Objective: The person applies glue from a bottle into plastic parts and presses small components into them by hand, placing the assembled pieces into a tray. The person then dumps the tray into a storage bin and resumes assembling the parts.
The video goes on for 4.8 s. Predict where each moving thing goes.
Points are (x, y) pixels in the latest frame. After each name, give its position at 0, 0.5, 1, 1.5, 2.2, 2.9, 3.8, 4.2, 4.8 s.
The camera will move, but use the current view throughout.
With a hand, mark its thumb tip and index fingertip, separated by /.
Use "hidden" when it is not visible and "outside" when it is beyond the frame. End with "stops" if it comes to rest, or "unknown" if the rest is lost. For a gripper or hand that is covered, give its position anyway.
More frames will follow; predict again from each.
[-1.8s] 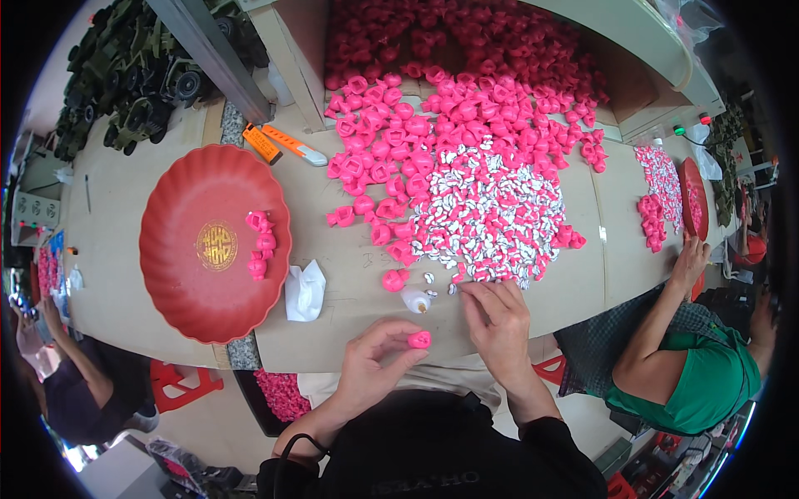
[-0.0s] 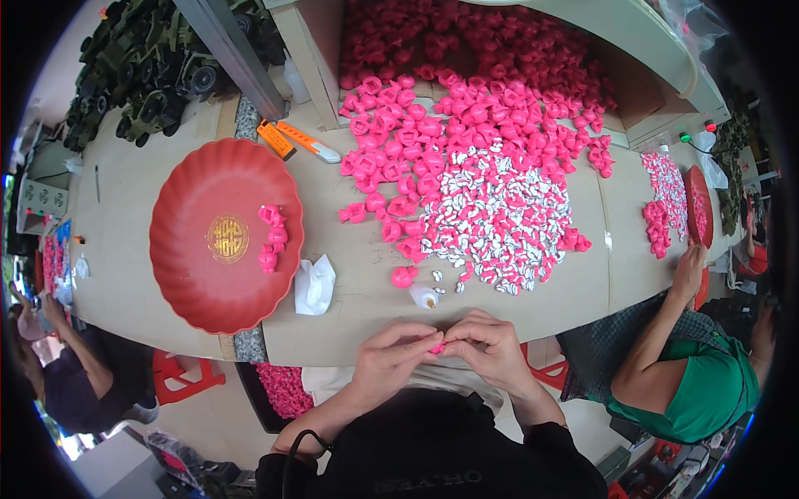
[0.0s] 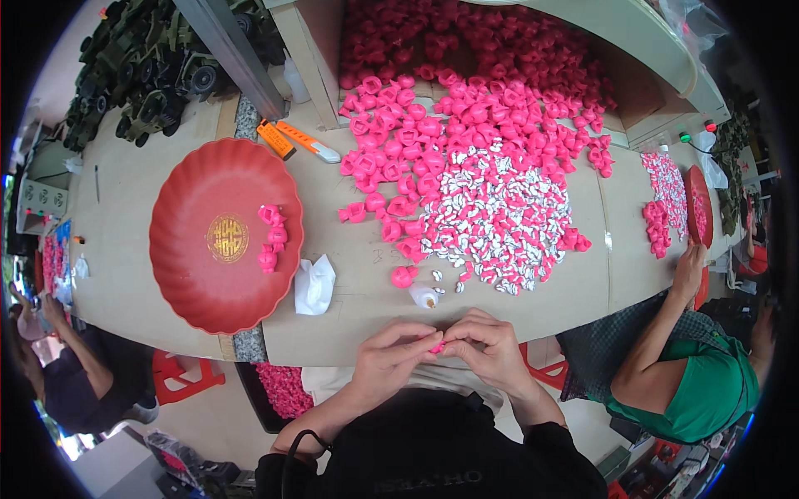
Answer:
glue bottle with yellow nozzle: (423, 296) (423, 296) (423, 296) (423, 296) (463, 308) (468, 347) (464, 341) (462, 341) (452, 319)
pink plastic shell part: (437, 347) (435, 346) (429, 342) (408, 338) (263, 230) stops
pink plastic shell part: (403, 276) (403, 276) (403, 276) (403, 276) (401, 287) (402, 317) (400, 317) (402, 317) (389, 330)
left hand: (431, 352)/(443, 336) (425, 349)/(442, 333) (426, 349)/(433, 330) (407, 348)/(406, 326) (406, 302)/(402, 278) (407, 327)/(404, 306) (407, 324)/(408, 307) (407, 324)/(408, 306) (396, 343)/(387, 317)
right hand: (442, 351)/(444, 339) (441, 347)/(444, 340) (441, 341)/(441, 333) (438, 319)/(448, 285) (444, 317)/(456, 290) (447, 356)/(462, 326) (447, 351)/(457, 324) (446, 350)/(456, 322) (441, 328)/(450, 300)

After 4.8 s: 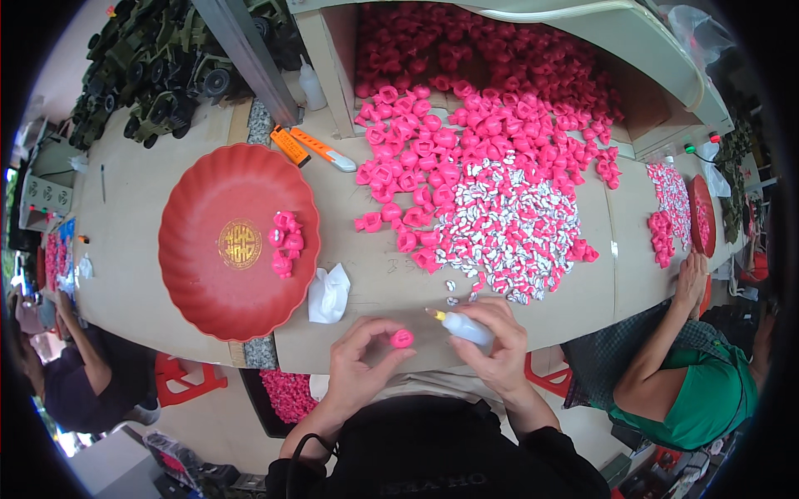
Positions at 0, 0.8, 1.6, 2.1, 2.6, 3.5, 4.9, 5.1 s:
glue bottle with yellow nozzle: (464, 328) (428, 312) (428, 312) (428, 312) (428, 312) (428, 312) (477, 350) (473, 350)
pink plastic shell part: (401, 338) (421, 350) (431, 347) (437, 353) (439, 354) (325, 277) (298, 254) (298, 254)
pink plastic shell part: (426, 259) (426, 259) (426, 259) (426, 259) (426, 259) (426, 259) (410, 320) (413, 321)
small white and pink component: (472, 296) (471, 296) (441, 344) (444, 352) hidden hidden hidden hidden
left hand: (407, 351)/(399, 325) (422, 363)/(420, 338) (435, 360)/(430, 334) (427, 359)/(437, 343) (430, 358)/(440, 343) (344, 296)/(340, 274) (411, 334)/(406, 310) (414, 335)/(411, 312)
right hand: (453, 337)/(462, 309) (476, 303)/(480, 293) (447, 349)/(446, 339) (446, 360)/(446, 345) (446, 357)/(447, 348) (441, 337)/(454, 314) (454, 362)/(469, 331) (453, 363)/(466, 332)

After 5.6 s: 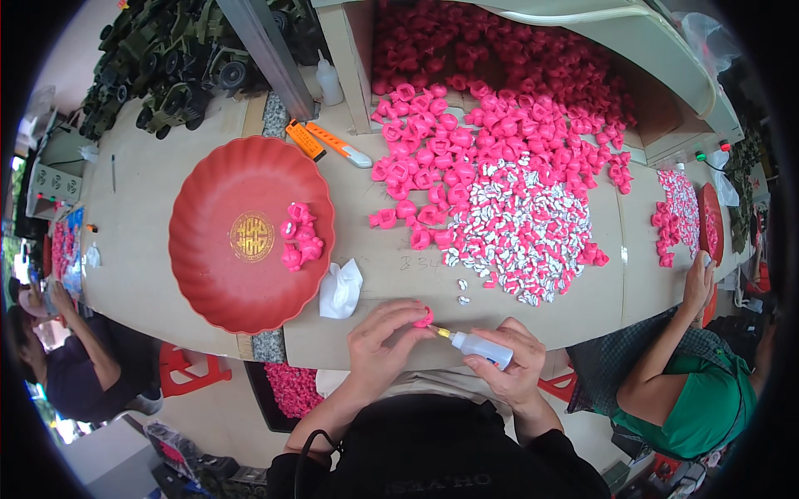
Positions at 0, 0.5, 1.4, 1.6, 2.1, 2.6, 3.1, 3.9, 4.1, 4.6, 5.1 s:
glue bottle with yellow nozzle: (481, 348) (479, 349) (487, 343) (485, 346) (489, 331) (431, 299) stops
pink plastic shell part: (423, 318) (424, 319) (422, 317) (421, 316) (414, 322) (408, 343) (429, 342) (440, 346) (444, 348) (446, 350) (426, 346)
small white and pink component: (463, 299) (463, 299) (463, 299) (463, 299) (463, 299) (463, 299) (463, 299) (455, 336) (452, 345) (453, 349) hidden
left hand: (425, 331)/(423, 313) (427, 332)/(422, 312) (429, 331)/(422, 312) (425, 329)/(421, 314) (415, 334)/(412, 317) (410, 356)/(407, 333) (426, 356)/(426, 330) (436, 356)/(442, 333) (432, 351)/(446, 330) (424, 350)/(451, 335) (406, 349)/(419, 328)
right hand: (462, 360)/(475, 331) (461, 359)/(473, 330) (467, 354)/(479, 327) (466, 356)/(478, 329) (467, 348)/(481, 314) (450, 312)/(459, 292) (466, 309)/(470, 300) (448, 358)/(449, 342) (457, 351)/(457, 336) (452, 353)/(453, 344) (444, 351)/(448, 339)

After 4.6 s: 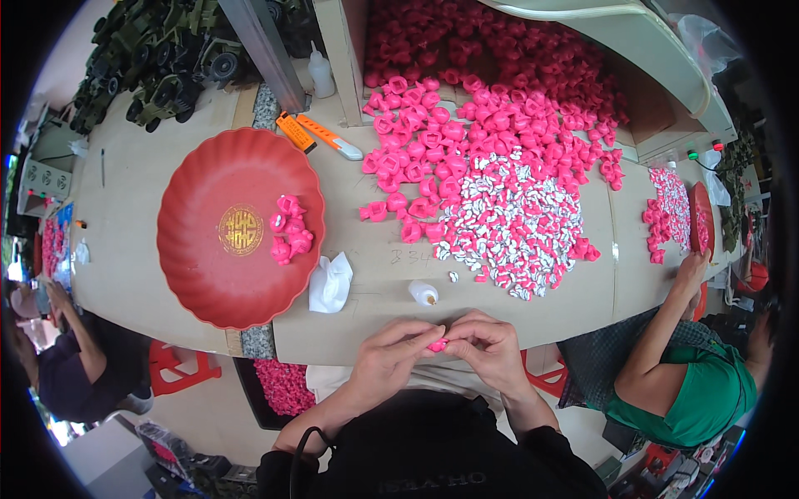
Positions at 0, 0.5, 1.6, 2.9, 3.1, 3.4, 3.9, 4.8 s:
glue bottle with yellow nozzle: (423, 292) (423, 292) (472, 343) (467, 342) (468, 342) (466, 342) (437, 306) (413, 296)
pink plastic shell part: (437, 344) (417, 340) (314, 231) stops
pink plastic shell part: (411, 231) (411, 231) (401, 315) (401, 318) (403, 318) (407, 318) (390, 331) (401, 336)
left hand: (415, 345)/(443, 329) (397, 343)/(411, 322) (407, 328)/(403, 301) (407, 326)/(404, 307) (410, 329)/(406, 305) (416, 333)/(407, 303) (402, 344)/(395, 318) (408, 349)/(400, 325)
right hand: (444, 348)/(444, 338) (435, 346)/(440, 333) (453, 354)/(466, 324) (453, 354)/(460, 327) (453, 353)/(461, 325) (452, 351)/(459, 326) (431, 314)/(439, 288) (456, 288)/(462, 276)

